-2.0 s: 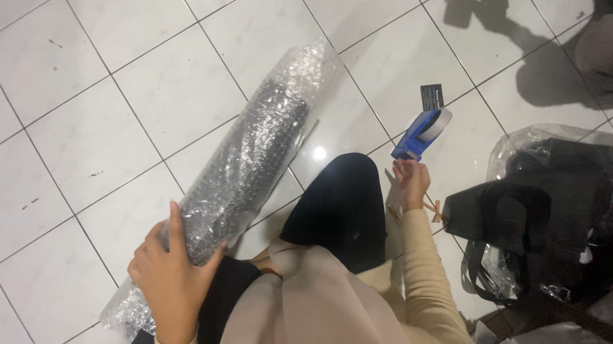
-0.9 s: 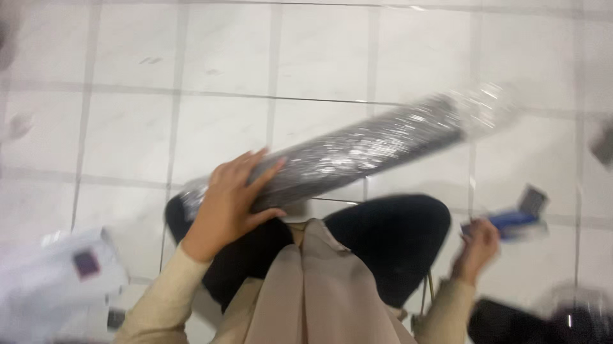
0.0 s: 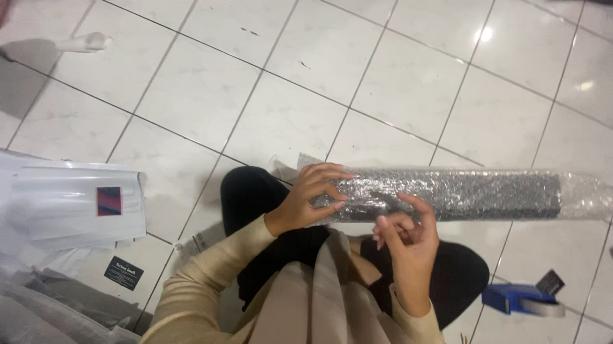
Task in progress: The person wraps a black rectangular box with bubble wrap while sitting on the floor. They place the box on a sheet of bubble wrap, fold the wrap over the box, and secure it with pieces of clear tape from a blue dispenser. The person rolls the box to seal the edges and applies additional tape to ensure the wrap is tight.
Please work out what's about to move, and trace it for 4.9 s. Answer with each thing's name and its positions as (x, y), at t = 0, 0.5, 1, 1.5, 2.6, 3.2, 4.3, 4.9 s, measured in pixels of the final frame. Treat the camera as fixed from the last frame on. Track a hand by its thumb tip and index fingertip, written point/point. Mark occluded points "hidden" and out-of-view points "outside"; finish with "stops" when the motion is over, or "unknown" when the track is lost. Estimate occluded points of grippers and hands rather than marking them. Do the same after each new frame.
black rectangular box: (436, 195) (451, 188) (450, 189) (456, 188) (442, 179) (414, 175) (396, 181) (432, 218)
bubble wrap sheet: (450, 195) (465, 188) (470, 189) (474, 188) (451, 178) (416, 173) (393, 177) (435, 217)
piece of clear tape: (388, 207) (369, 207) (366, 209) (364, 212) hidden hidden hidden hidden
left hand: (343, 206)/(343, 200) (348, 208)/(351, 203) (350, 207)/(346, 209) (352, 202)/(363, 196) (348, 238)/(363, 205) (517, 199)/(574, 128) (320, 187)/(320, 138) (329, 218)/(334, 142)
right hand: (380, 219)/(398, 196) (368, 216)/(386, 208) (362, 217)/(374, 216) (361, 217)/(372, 227) (459, 223)/(458, 216) (448, 204)/(437, 196) (505, 211)/(491, 185) (550, 277)/(574, 262)

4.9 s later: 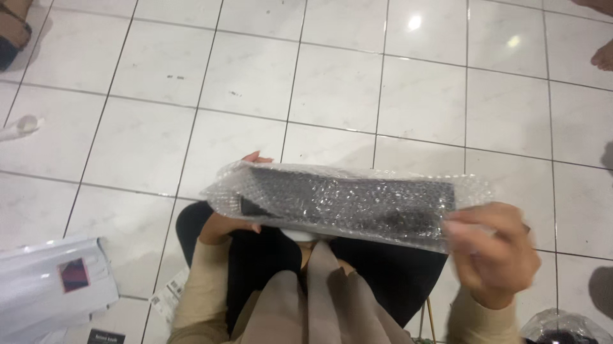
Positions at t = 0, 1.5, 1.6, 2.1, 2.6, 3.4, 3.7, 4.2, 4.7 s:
black rectangular box: (345, 205) (377, 220) (388, 221) (385, 220) (340, 218) (340, 218) (338, 216) (340, 193) (345, 203)
bubble wrap sheet: (347, 204) (372, 212) (378, 205) (365, 198) (337, 205) (337, 204) (338, 198) (341, 173) (345, 201)
left hand: (264, 228)/(257, 158) (280, 221)/(249, 198) (278, 223)/(255, 203) (264, 233)/(270, 228) (248, 236)/(256, 230) (247, 231)/(250, 219) (252, 213)/(250, 192) (261, 176)/(264, 133) (264, 174)/(283, 174)
right hand: (439, 230)/(446, 212) (288, 263)/(296, 206) (291, 257)/(299, 205) (305, 247)/(307, 233) (347, 212)/(348, 185) (422, 274)/(428, 237) (430, 230)/(441, 207) (422, 186)/(421, 149) (447, 202)/(417, 201)

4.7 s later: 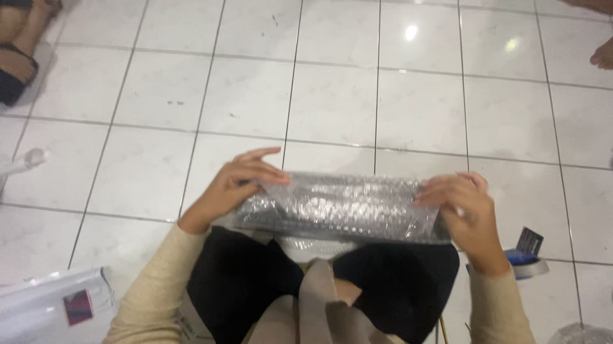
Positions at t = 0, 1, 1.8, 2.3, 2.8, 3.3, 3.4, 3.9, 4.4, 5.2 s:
black rectangular box: (345, 208) (358, 189) (363, 191) (349, 197) (335, 203) (339, 200) (338, 201) (347, 203) (366, 199) (367, 195)
bubble wrap sheet: (345, 206) (358, 189) (363, 191) (349, 197) (335, 203) (339, 200) (338, 201) (347, 203) (366, 199) (367, 195)
piece of clear tape: hidden hidden hidden hidden hidden hidden hidden hidden (486, 231) (335, 220)
left hand: (265, 183)/(284, 182) (306, 244)/(309, 217) (309, 255)/(316, 235) (290, 249)/(295, 231) (289, 250)/(294, 233) (279, 259)/(283, 241) (278, 260)/(282, 242) (287, 262)/(291, 244) (311, 255)/(320, 237) (316, 262)/(330, 247)
right hand: (446, 204)/(417, 204) (430, 156)/(406, 150) (553, 255)/(550, 254) (532, 272)/(509, 266) (497, 271)/(483, 267) (481, 281)/(477, 279) (481, 281)/(476, 278) (477, 267)/(464, 263) (492, 228)/(483, 229) (345, 230)/(343, 207)

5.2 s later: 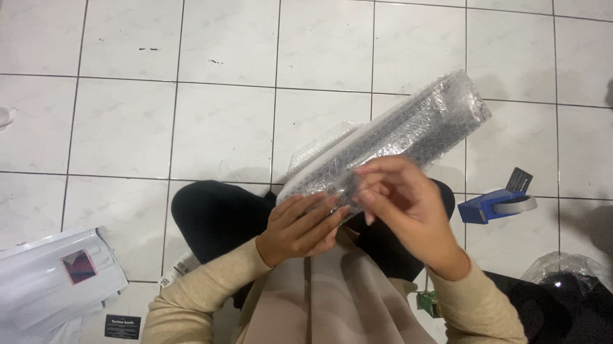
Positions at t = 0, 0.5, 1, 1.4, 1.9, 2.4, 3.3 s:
black rectangular box: (385, 153) (386, 148) (389, 145) (390, 144) (392, 144) stops
bubble wrap sheet: (385, 153) (386, 148) (389, 145) (390, 144) (392, 144) stops
piece of clear tape: (354, 186) (348, 206) (353, 198) (355, 207) (354, 210) (351, 203) (362, 212)
left hand: (333, 224)/(347, 210) (336, 226)/(348, 210) (336, 223)/(350, 207) (338, 225)/(350, 207) (340, 225)/(352, 206) (344, 230)/(347, 218) (343, 221)/(345, 211)
right hand: (366, 197)/(362, 172) (360, 213)/(358, 199) (366, 202)/(367, 187) (367, 217)/(368, 205) (365, 217)/(352, 189) (363, 222)/(348, 183) (372, 225)/(374, 207)

